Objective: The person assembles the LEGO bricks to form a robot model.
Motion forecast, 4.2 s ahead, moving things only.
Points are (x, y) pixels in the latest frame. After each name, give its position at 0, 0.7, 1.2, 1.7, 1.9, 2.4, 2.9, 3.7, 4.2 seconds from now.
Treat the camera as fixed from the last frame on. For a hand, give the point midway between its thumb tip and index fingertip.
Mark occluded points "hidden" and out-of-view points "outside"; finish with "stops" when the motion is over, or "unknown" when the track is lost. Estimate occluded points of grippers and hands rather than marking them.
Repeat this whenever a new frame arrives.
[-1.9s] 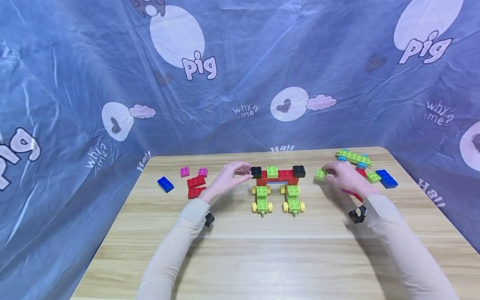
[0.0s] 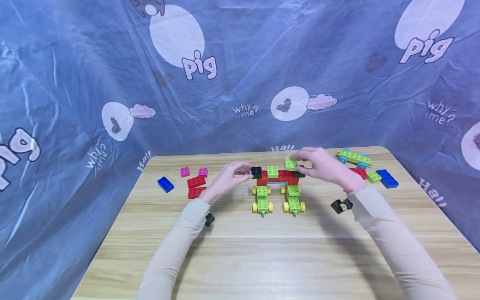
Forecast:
lime green square brick: (290, 164) (284, 168) stops
right hand: (298, 165) (291, 169) (290, 170) (290, 171) stops

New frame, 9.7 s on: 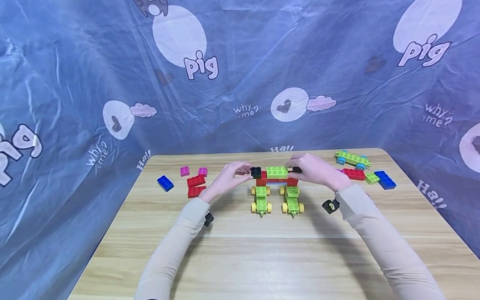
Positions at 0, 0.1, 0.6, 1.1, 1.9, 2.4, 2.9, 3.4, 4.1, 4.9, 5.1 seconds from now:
long blue brick: (165, 183) (165, 183) (165, 183) (165, 183) (165, 182) (167, 185) (167, 187) (167, 187) (172, 178) (206, 169) (215, 169)
left hand: (257, 173) (256, 173) (242, 171) (204, 168) (173, 178) (172, 185) (167, 188) (164, 189) (169, 180) (203, 171) (211, 170)

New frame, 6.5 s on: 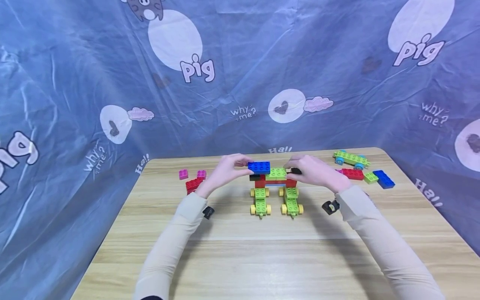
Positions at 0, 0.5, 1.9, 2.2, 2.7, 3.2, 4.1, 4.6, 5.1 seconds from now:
long blue brick: (259, 167) (266, 168) (275, 168) stops
left hand: (258, 167) (266, 168) (276, 169) stops

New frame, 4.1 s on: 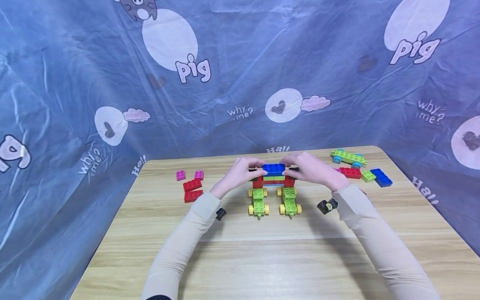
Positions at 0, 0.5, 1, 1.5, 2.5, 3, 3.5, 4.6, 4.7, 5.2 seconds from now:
right hand: (286, 171) (287, 171) (287, 171) (287, 170) (286, 171) (286, 170) (287, 171) (340, 154) (352, 154) (386, 171)

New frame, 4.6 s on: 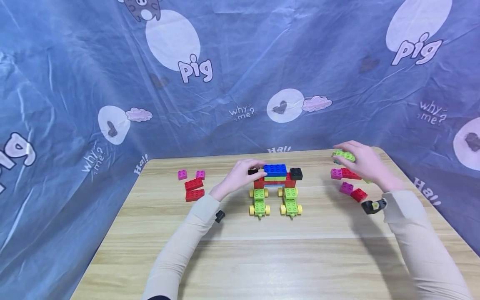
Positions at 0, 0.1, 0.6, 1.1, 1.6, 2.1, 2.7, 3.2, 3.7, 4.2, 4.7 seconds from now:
long blue brick: hidden hidden (380, 177) (384, 179) (390, 185) (390, 187) (391, 187) (385, 175) (366, 163) (348, 159) (329, 158)
right hand: (341, 154) (353, 154) (388, 171) (391, 183) (400, 190) (404, 193) (407, 190) (400, 179) (383, 167) (364, 163) (345, 161)

